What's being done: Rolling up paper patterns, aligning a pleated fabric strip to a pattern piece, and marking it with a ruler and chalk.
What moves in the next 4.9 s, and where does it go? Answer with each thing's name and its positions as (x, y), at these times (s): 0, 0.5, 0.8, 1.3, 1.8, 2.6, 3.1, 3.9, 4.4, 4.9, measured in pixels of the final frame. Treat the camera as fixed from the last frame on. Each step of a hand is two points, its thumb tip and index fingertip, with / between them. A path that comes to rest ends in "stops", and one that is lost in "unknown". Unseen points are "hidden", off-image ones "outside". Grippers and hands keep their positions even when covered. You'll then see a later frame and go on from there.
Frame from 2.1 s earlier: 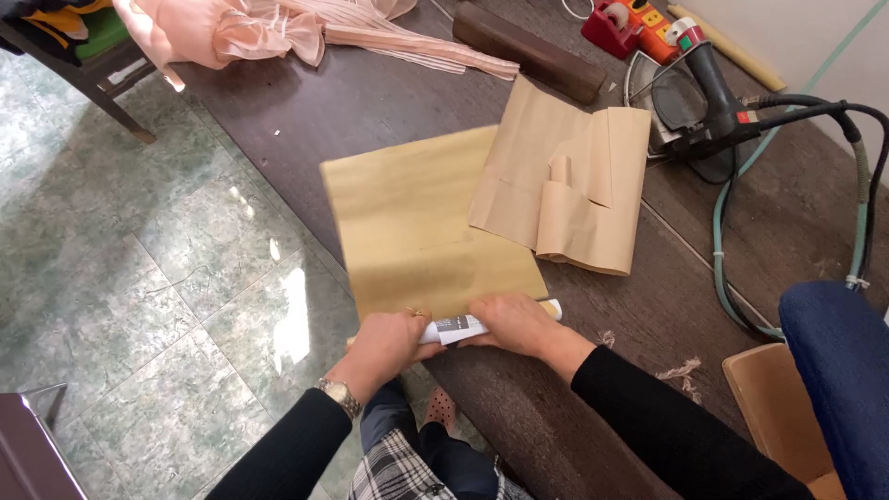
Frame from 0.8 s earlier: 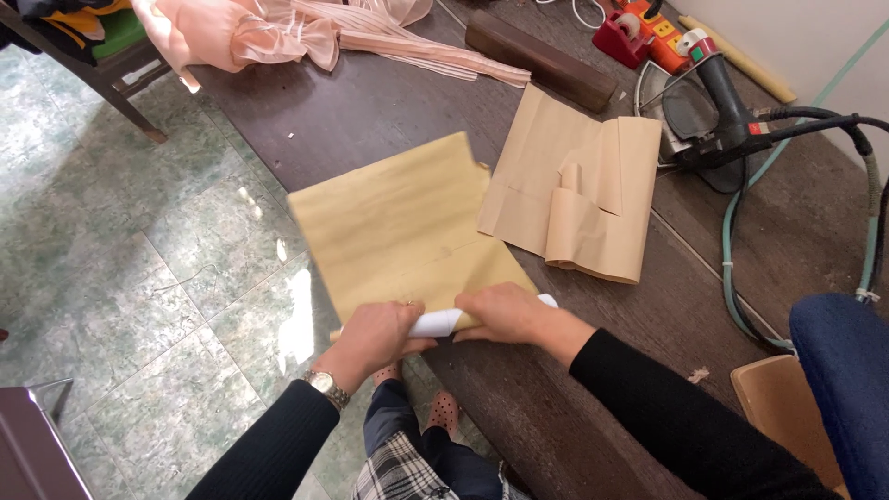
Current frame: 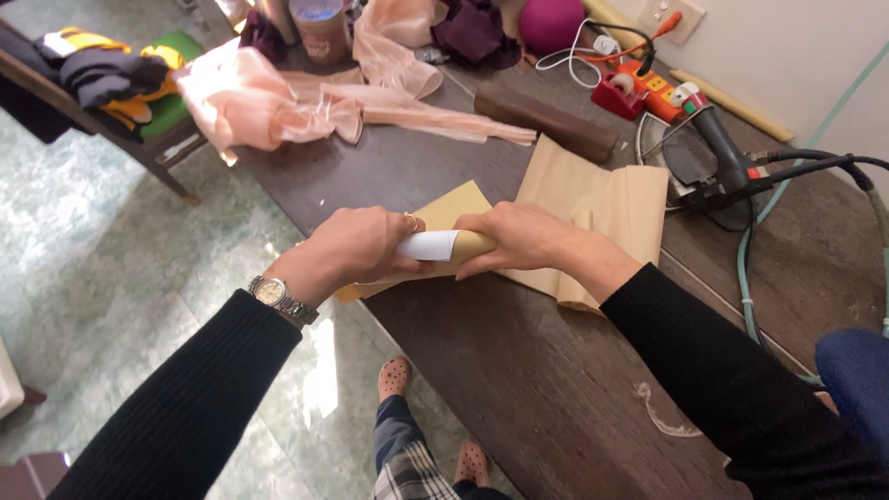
yellow paper pattern roll: (438, 236) (405, 149) (422, 6) (421, 168) (426, 192) (433, 213) (432, 215) (420, 213) (430, 207) (431, 207)
left hand: (435, 275)/(411, 242) (404, 154)/(401, 127) (383, 36)/(392, 7) (396, 224)/(399, 226) (404, 262)/(396, 245) (402, 281)/(396, 261) (402, 292)/(400, 265) (398, 280)/(387, 266) (399, 259)/(395, 233) (399, 248)/(386, 226)
right hand: (457, 280)/(464, 248) (404, 155)/(418, 148) (443, 41)/(439, 0) (408, 249)/(426, 215) (475, 229)/(479, 236) (455, 243)/(475, 237) (416, 286)/(425, 271) (415, 280)/(429, 265) (406, 263)/(440, 266) (417, 253)/(454, 248)

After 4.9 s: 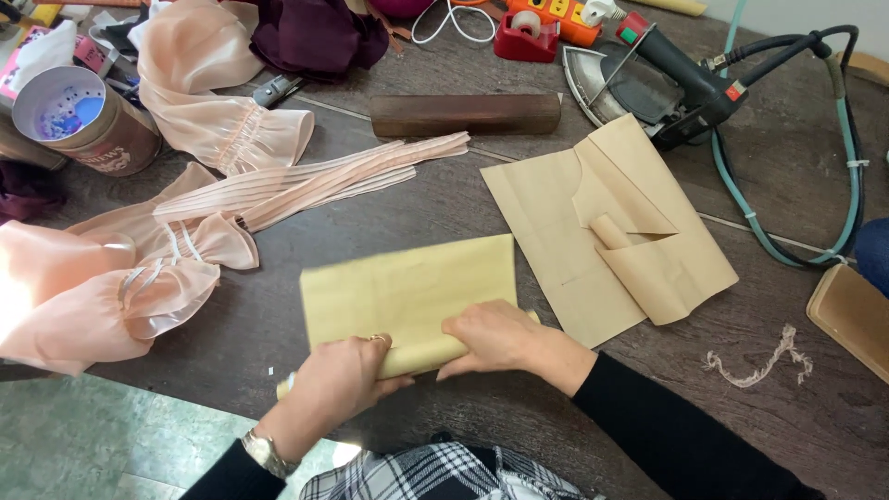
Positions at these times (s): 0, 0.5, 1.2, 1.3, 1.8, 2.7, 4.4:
yellow paper pattern roll: (413, 308) (408, 322) (416, 324) (422, 324) (419, 327) (427, 361) (493, 354)
left hand: (409, 383)/(374, 363) (414, 377)/(369, 369) (409, 371)/(376, 353) (395, 358)/(373, 331) (409, 353)/(378, 353) (423, 364)/(396, 337) (481, 360)/(478, 338)
right hand: (438, 382)/(470, 344) (441, 371)/(481, 326) (451, 361)/(468, 330) (446, 352)/(471, 335) (458, 356)/(467, 325) (435, 346)/(471, 341) (537, 347)/(533, 327)

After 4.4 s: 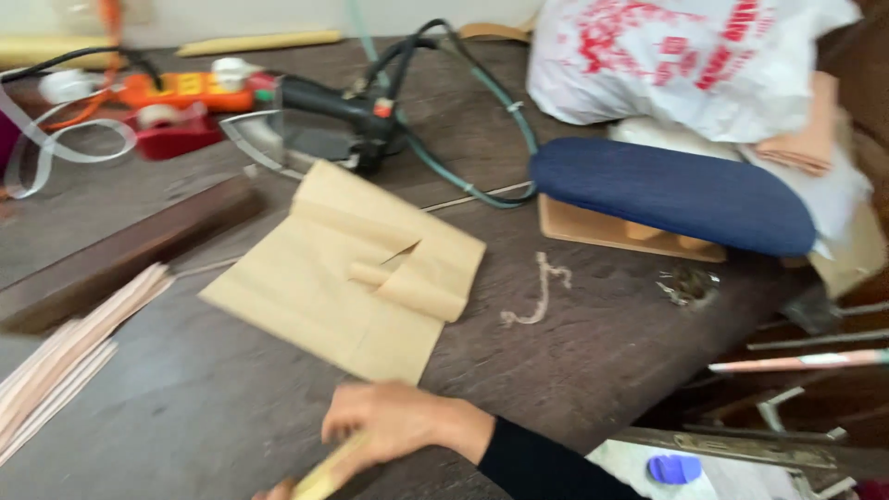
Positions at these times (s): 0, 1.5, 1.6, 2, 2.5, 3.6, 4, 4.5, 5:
yellow paper pattern roll: (326, 475) hidden (221, 430) (287, 452) (249, 443) (276, 497) stops
thin pink fabric string: (542, 299) (542, 299) (544, 282) (272, 427) (280, 469) (259, 460) (264, 465) (278, 468) (290, 468)
right hand: (346, 454)/(339, 429) (533, 285)/(558, 284) (543, 283)/(543, 290) (295, 439)/(270, 433) (319, 477)/(334, 486) (270, 448)/(272, 462) (270, 442)/(278, 455) (264, 440)/(271, 455) (260, 440)/(270, 454)

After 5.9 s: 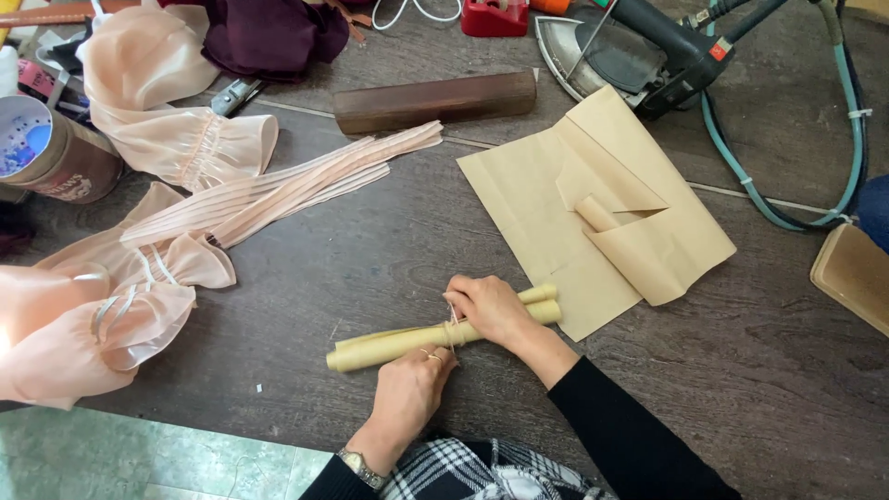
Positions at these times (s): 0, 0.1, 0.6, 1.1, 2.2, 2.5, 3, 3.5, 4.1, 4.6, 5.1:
yellow paper pattern roll: (442, 333) (441, 334) (421, 335) (431, 335) (438, 324) (434, 331) (435, 329) (428, 324) (427, 331) (422, 323) (424, 312)
thin pink fabric string: (454, 331) (452, 334) (457, 335) (437, 310) (449, 320) (443, 319) (439, 319) (431, 317) (445, 322) (448, 330) (448, 330)
left hand: (452, 358)/(441, 372) (453, 364)/(445, 370) (441, 356)/(451, 336) (425, 313)/(426, 306) (459, 349)/(455, 355) (404, 338)/(397, 327) (427, 312)/(426, 322) (403, 317)/(401, 317) (425, 306)/(426, 319) (433, 312)/(434, 319) (434, 322)/(441, 323)
right hand: (448, 294)/(454, 306) (447, 296)/(453, 310) (443, 302)/(442, 323) (437, 332)/(438, 328) (444, 300)/(455, 316) (445, 299)/(454, 316) (442, 296)/(445, 311) (440, 296)/(445, 313) (447, 317)/(449, 326) (449, 335)/(451, 335) (448, 336)/(446, 335)

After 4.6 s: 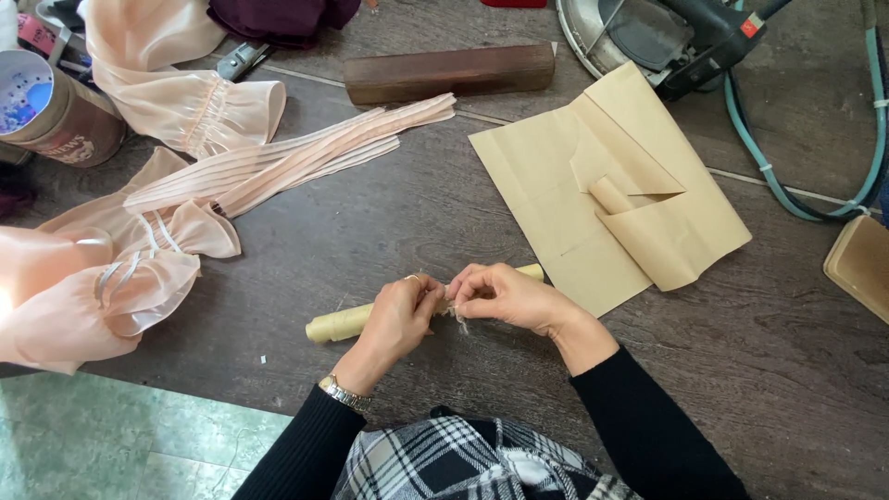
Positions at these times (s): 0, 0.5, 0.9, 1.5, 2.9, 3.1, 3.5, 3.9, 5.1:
thin pink fabric string: (454, 311) (454, 311) (450, 296) (464, 301) (435, 293) (434, 303) (435, 309) (436, 309) (442, 304)
left hand: (439, 293)/(439, 299) (440, 303)/(447, 303) (436, 305)/(449, 300) (436, 304)/(450, 298) (438, 304)/(437, 307) (433, 295)/(436, 305) (435, 302)/(437, 309) (436, 300)/(438, 309) (416, 311)/(399, 320)
right hand: (456, 315)/(457, 315) (454, 317)/(452, 316) (463, 303)/(453, 298) (487, 315)/(487, 319) (451, 274)/(448, 268) (443, 310)/(442, 302) (444, 314)/(440, 311) (433, 322)/(437, 305) (469, 307)/(470, 312)

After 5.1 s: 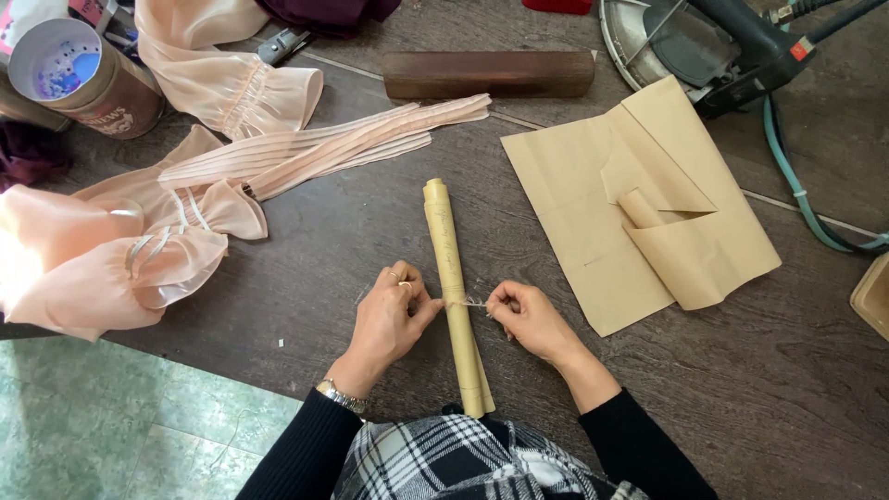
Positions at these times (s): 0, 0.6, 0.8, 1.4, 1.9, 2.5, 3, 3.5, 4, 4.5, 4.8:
thin pink fabric string: (464, 303) (474, 310) (472, 308) (462, 322) (467, 303) (446, 294) (463, 305) (457, 310) (461, 310) stops
left hand: (439, 307)/(421, 315) (465, 328)/(472, 328) (466, 325)/(471, 294) (455, 324)/(455, 317) (462, 324)/(446, 337) (459, 330)/(453, 331) (464, 320)/(455, 314) (457, 306)/(448, 305) (459, 311)/(452, 304) (464, 309)/(456, 305) (467, 311)/(458, 305)
right hand: (491, 308)/(491, 313) (489, 301)/(489, 307) (478, 300)/(476, 303) (468, 329)/(476, 326) (466, 292)/(472, 291) (440, 296)/(436, 295) (446, 269)/(435, 254) (470, 315)/(465, 309) (468, 314)/(464, 310) (469, 315)/(469, 314) (477, 317)/(474, 316)

